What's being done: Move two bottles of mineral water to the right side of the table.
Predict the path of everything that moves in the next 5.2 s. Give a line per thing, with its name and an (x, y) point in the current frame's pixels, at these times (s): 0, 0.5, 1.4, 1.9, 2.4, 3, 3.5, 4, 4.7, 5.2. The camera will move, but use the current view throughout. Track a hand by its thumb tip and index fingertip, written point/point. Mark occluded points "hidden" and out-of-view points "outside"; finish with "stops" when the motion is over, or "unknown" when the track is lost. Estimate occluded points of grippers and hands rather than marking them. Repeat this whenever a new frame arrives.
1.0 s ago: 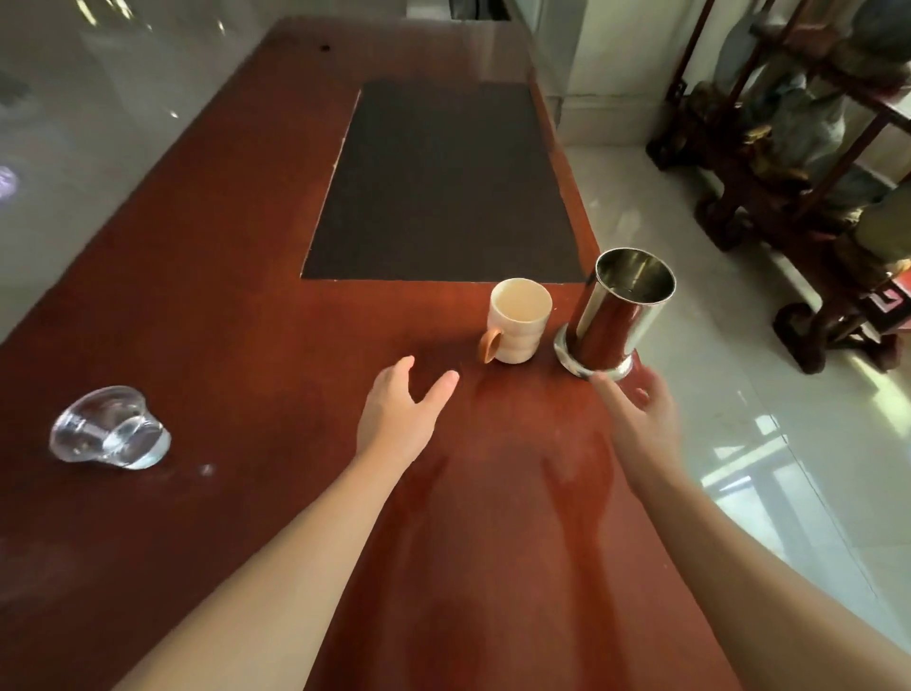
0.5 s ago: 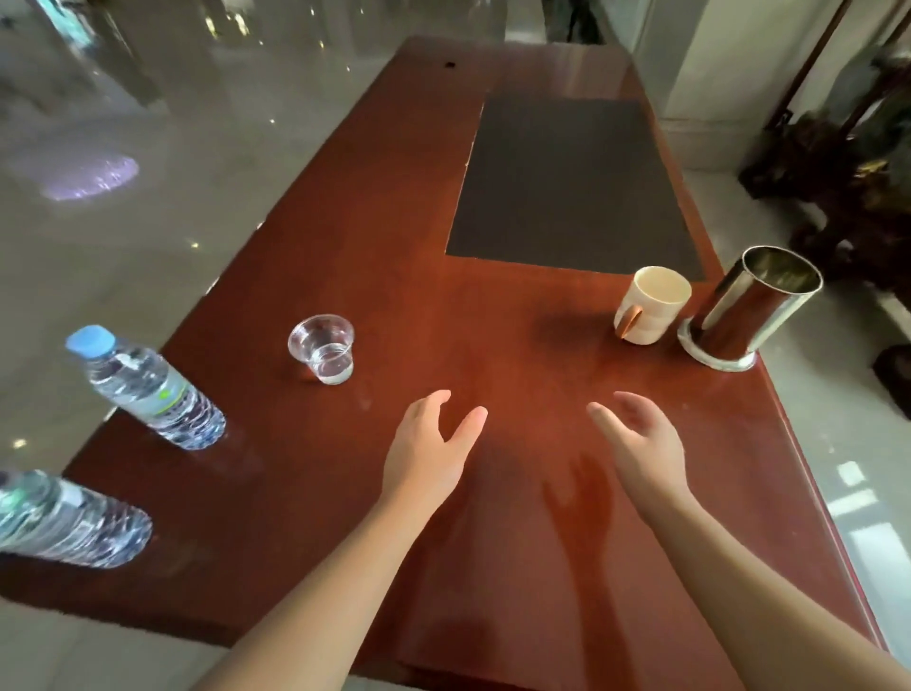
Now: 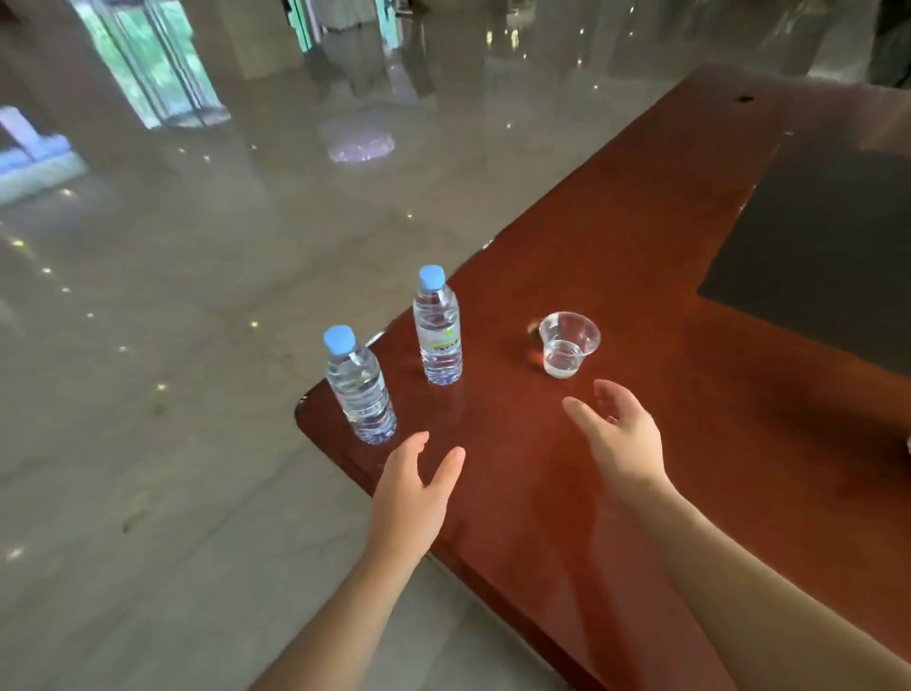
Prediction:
water bottle with blue cap: (359, 386) (359, 386) (360, 381) (376, 392) (551, 416) (762, 425) (809, 339) (788, 324) (791, 327) (792, 333)
water bottle with blue cap: (438, 328) (438, 328) (440, 323) (474, 363) (687, 446) outside outside (910, 367) (904, 370) (899, 375)
left hand: (457, 449)/(427, 429) (370, 447)/(332, 436) (395, 398)/(356, 384) (412, 411)/(372, 394) (577, 452)/(543, 415) (779, 469)/(742, 422) (826, 377)/(786, 338) (808, 357)/(770, 322) (804, 363)/(752, 315) (721, 413)/(698, 387)
right hand: (568, 398)/(592, 381) (461, 361)/(489, 337) (414, 341)/(444, 316) (448, 380)/(476, 349) (649, 456)/(690, 429) (879, 512)/outside (867, 389)/outside (867, 360)/outside (851, 378)/(908, 377) (825, 404)/(871, 405)

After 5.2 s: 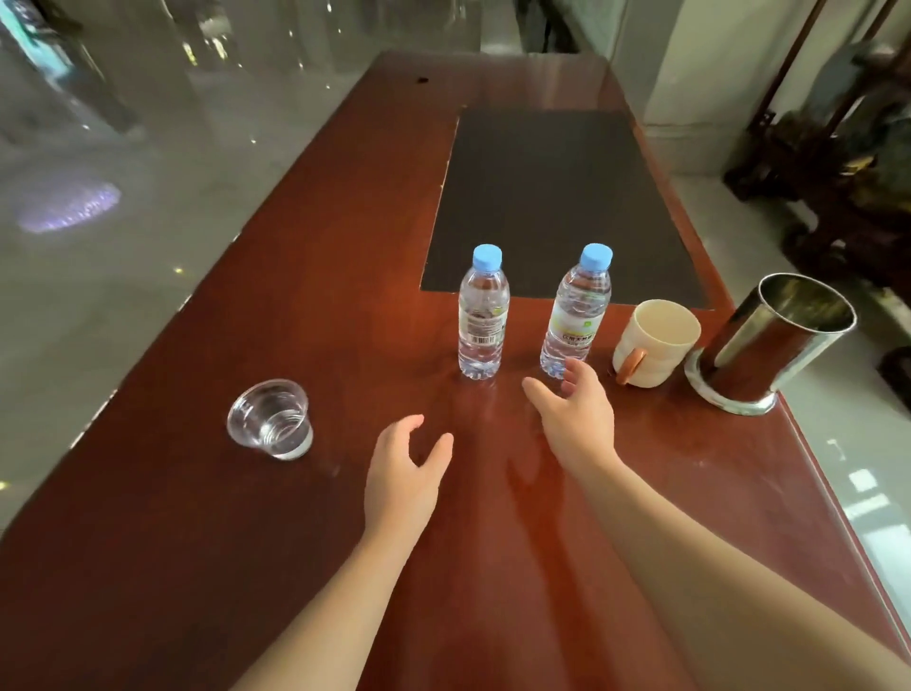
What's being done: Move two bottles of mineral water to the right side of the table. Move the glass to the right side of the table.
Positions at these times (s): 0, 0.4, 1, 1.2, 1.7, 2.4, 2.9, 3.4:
clear plastic cup: (273, 420) (273, 420) (275, 419) (279, 416) (335, 409) (621, 501) (712, 546) (680, 540)
left hand: (447, 434)/(423, 410) outside/(366, 655) outside/(374, 660) outside/(371, 652) outside/(366, 648) (388, 687)/(353, 649) outside/(366, 647) (386, 680)/(358, 642)
right hand: (528, 378)/(565, 356) (366, 453)/(413, 401) (251, 460)/(288, 390) (257, 449)/(298, 388) (305, 444)/(351, 380) (585, 530)/(641, 477) (674, 569)/(735, 518) (648, 564)/(698, 515)

